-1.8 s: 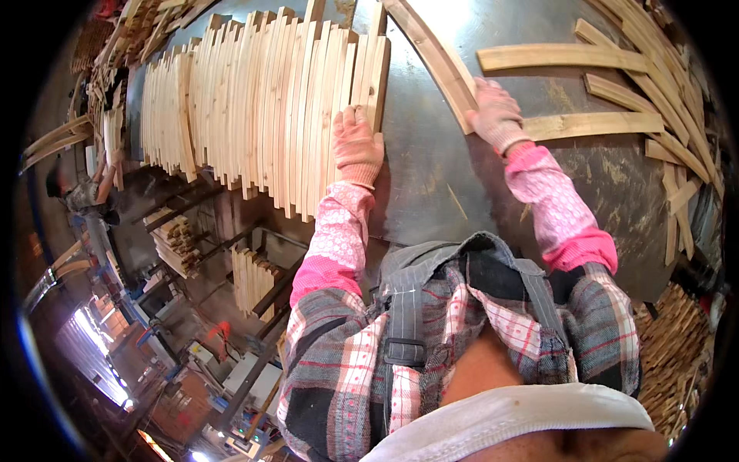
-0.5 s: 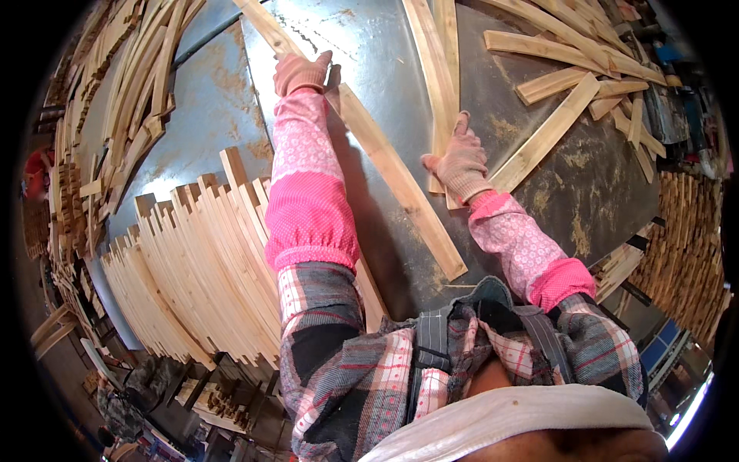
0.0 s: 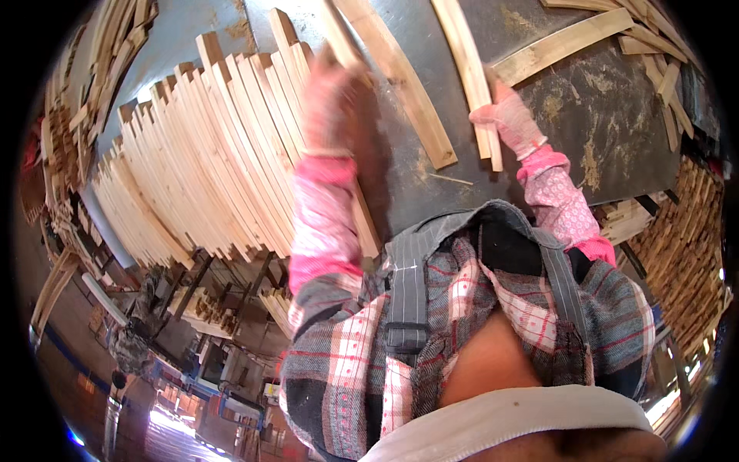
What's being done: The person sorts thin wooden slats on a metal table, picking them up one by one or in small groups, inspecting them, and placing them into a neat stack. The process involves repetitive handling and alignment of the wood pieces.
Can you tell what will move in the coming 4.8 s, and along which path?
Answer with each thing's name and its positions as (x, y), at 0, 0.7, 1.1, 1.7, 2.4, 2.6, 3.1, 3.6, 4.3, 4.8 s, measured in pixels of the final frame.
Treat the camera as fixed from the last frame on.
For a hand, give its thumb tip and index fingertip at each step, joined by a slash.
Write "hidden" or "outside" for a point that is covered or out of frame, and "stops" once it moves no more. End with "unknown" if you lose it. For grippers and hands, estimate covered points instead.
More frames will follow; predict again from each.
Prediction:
pair of curved wooden slats: (470, 75) (462, 107) (426, 95) (356, 118) (335, 110) (272, 118) (215, 157) hidden hidden hidden
pale wooden slat: (344, 46) (432, 114) (393, 113) (331, 154) (304, 134) hidden hidden hidden hidden hidden
knotty curved wooden slat: (404, 81) (438, 86) (399, 75) (347, 97) (343, 83) hidden hidden hidden hidden hidden
flat wooden slat: (560, 45) (560, 45) (560, 45) (560, 45) (560, 45) (560, 45) (560, 45) (560, 45) (560, 45) (585, 71)
long curved wooden slat: hidden hidden hidden hidden (445, 109) (445, 109) (445, 109) (384, 67) (609, 58) (608, 75)
left hand: (353, 58)/(352, 42) (436, 176)/(462, 150) (441, 190)/(440, 174) (394, 213)/(356, 194) (381, 193)/(336, 162) (315, 177)/(278, 156) (238, 191)/(211, 184) (245, 419)/(269, 391) outside outside
right hand: (477, 109)/(474, 66) (469, 148)/(453, 136) (437, 150)/(431, 139) (369, 149)/(381, 141) (339, 135)/(356, 129) (281, 137)/(294, 129) (238, 35)/(237, 14) (421, 91)/(434, 68) (560, 71)/(589, 71) (556, 96)/(567, 89)

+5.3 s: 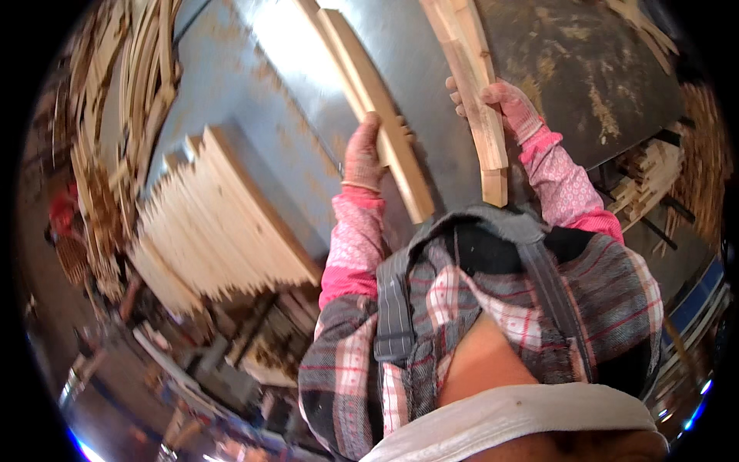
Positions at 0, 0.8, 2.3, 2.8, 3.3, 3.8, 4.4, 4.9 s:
flat wooden slat: (471, 87) (362, 125) hidden hidden hidden hidden hidden hidden
long curved wooden slat: (360, 104) (338, 115) hidden hidden hidden hidden hidden hidden
long curved wooden slat: (485, 98) (368, 176) hidden hidden hidden hidden hidden hidden
tan curved wooden slat: (381, 110) (349, 122) hidden hidden hidden hidden hidden hidden
thin wooden slat: hidden hidden (484, 8) (484, 14) (365, 128) (370, 115) (339, 135) (343, 133)
bowed wooden slat: hidden hidden outside outside outside (390, 34) (361, 143) (363, 141)
left hand: (369, 118)/(393, 118) (404, 141)/(359, 136) (482, 124)/(444, 85) (441, 197)/(448, 167) (411, 145)/(378, 146) (408, 136)/(383, 142) (376, 142)/(326, 152) (379, 132)/(333, 145)
right hand: (486, 97)/(456, 83) (387, 138)/(408, 131) (412, 47)/(419, 27) (508, 95)/(503, 79) (434, 125)/(434, 118) (404, 45)/(391, 35) outside (564, 40)/(590, 31)

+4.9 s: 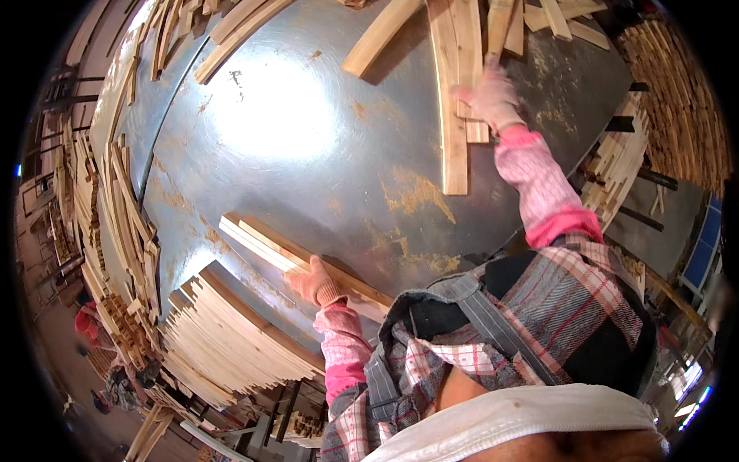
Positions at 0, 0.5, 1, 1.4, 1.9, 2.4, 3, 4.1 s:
thin wooden slat: (289, 266) (295, 259) (300, 257) (294, 257) (305, 257) (304, 249) (273, 338) (300, 264)
bowed wooden slat: (309, 262) (317, 253) (322, 253) (307, 254) (311, 253) (309, 249) (278, 331) (303, 260)
long bowed wooden slat: (387, 31) (387, 31) (387, 31) (314, 104) (336, 206) (338, 262) (282, 334) (323, 244)
narrow wooden slat: (468, 52) (468, 104) (333, 236) (316, 251) (315, 252) (321, 258) (280, 333) (308, 262)
left hand: (316, 257)/(286, 276) (318, 249)/(285, 266) (318, 247)/(287, 261) (330, 254)/(289, 274) (328, 251)/(286, 270) (327, 248)/(277, 258) (240, 346)/(240, 304) (302, 258)/(267, 263)
right hand: (457, 91)/(486, 60) (474, 166)/(462, 154) (407, 290)/(394, 262) (327, 136)/(310, 120) (325, 208)/(329, 199) (346, 279)/(341, 255) (420, 217)/(416, 206) (331, 270)/(332, 254)

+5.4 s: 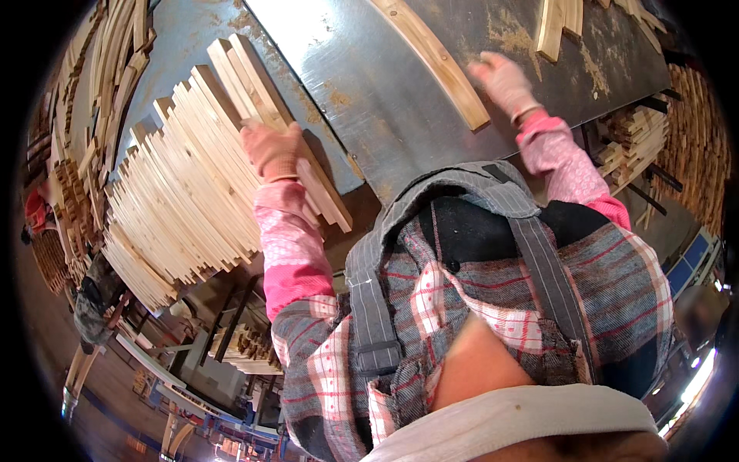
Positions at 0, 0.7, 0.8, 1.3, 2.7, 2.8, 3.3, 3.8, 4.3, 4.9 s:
long bowed wooden slat: (433, 55) (342, 70) (285, 79) (201, 178) hidden hidden hidden hidden hidden hidden
broad wooden slat: (551, 25) (551, 25) (551, 25) hidden (320, 47) (278, 80) (277, 93) hidden hidden hidden
broad curved wooden slat: (573, 14) hidden hidden hidden (592, 7) (591, 24) (493, 47) (254, 116) hidden hidden
left hand: (293, 126)/(247, 122) (258, 73)/(251, 58) (239, 113)/(231, 116) (221, 203)/(225, 195) (339, 123)/(326, 112) (309, 147)/(281, 135) (363, 79)/(329, 75) (277, 146)/(266, 156) outside (554, 27)/(544, 19)
right hand: (470, 69)/(482, 53) (433, 114)/(393, 85) (429, 43)/(407, 16) (499, 24)/(506, 11) (587, 41)/(561, 28) (598, 65)/(568, 48) (525, 143)/(518, 135) outside outside (579, 37)/(572, 33)

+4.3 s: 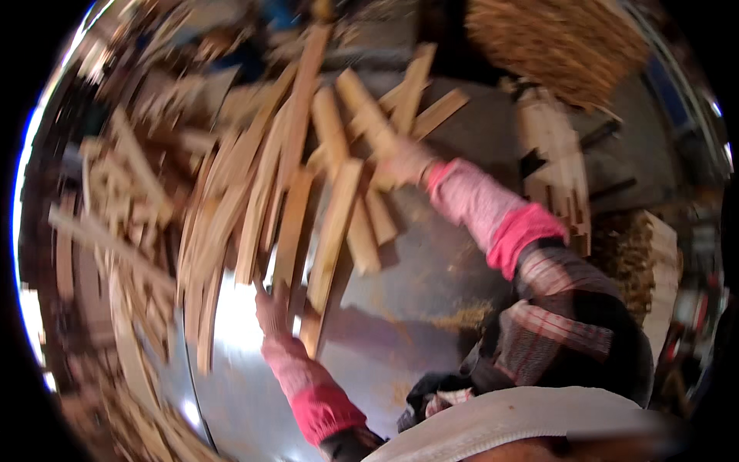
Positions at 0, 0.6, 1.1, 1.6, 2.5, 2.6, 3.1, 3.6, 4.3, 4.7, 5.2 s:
two long wooden slats: (314, 248) (376, 330) (358, 397) (354, 416) outside outside outside outside outside outside hidden
flat tan wooden slat: (369, 115) (397, 271) (379, 424) (350, 439) outside outside outside stops
knotty wooden slat: hidden (365, 228) (365, 228) (358, 205) (356, 408) (358, 407) (367, 409) (372, 416) hidden hidden hidden
wooden slat with dark knot: hidden hidden hidden hidden hidden hidden hidden hidden outside (363, 461) (367, 453)
left hand: (288, 287)/(263, 277) (402, 345)/(392, 333) (391, 397)/(357, 407) (379, 417)/(346, 426) outside (369, 461)/outside outside outside outside outside outside
right hand: (380, 169)/(388, 163) (423, 301)/(418, 292) (418, 413)/(420, 402) (351, 231)/(353, 231) (418, 393)/(413, 376) (425, 390)/(410, 373) (427, 396)/(407, 372) (426, 404)/(415, 379) (287, 367)/(280, 353) (255, 434)/(252, 428) (294, 461)/(287, 453)

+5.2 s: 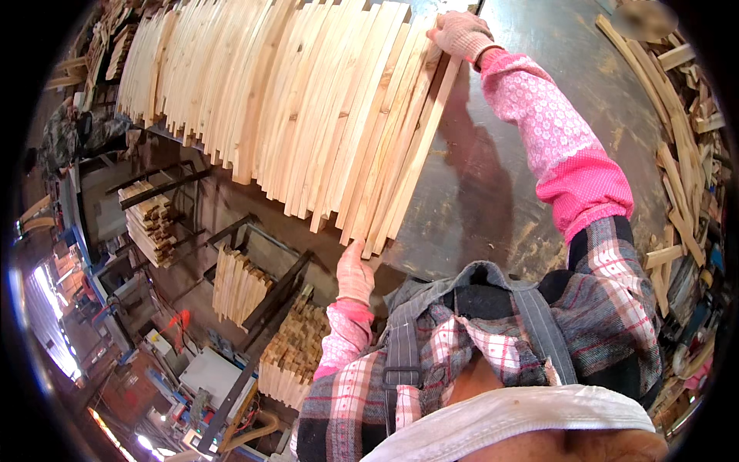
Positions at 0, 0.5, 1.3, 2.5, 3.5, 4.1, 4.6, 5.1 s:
wooden slat with dark knot: (404, 139) (466, 143) (589, 342) hidden hidden hidden hidden hidden
small bunch of wooden slats: hidden hidden (663, 312) (657, 311) (612, 279) (570, 203) (550, 123) (517, 116)
left hand: (362, 244)/(362, 236) (402, 268)/(412, 240) (435, 140)/(436, 120) (645, 295)/(655, 271) (585, 249)/(588, 238) (547, 181)/(535, 147) (515, 140)/(496, 97) (503, 148)/(484, 105)
right hand: (435, 35)/(446, 29) (507, 104)/(501, 96) (583, 350)/(581, 345) (618, 321)/(617, 315) (591, 258)/(590, 242) (546, 221)/(546, 206) (674, 108)/(674, 111) (671, 90)/(673, 97)

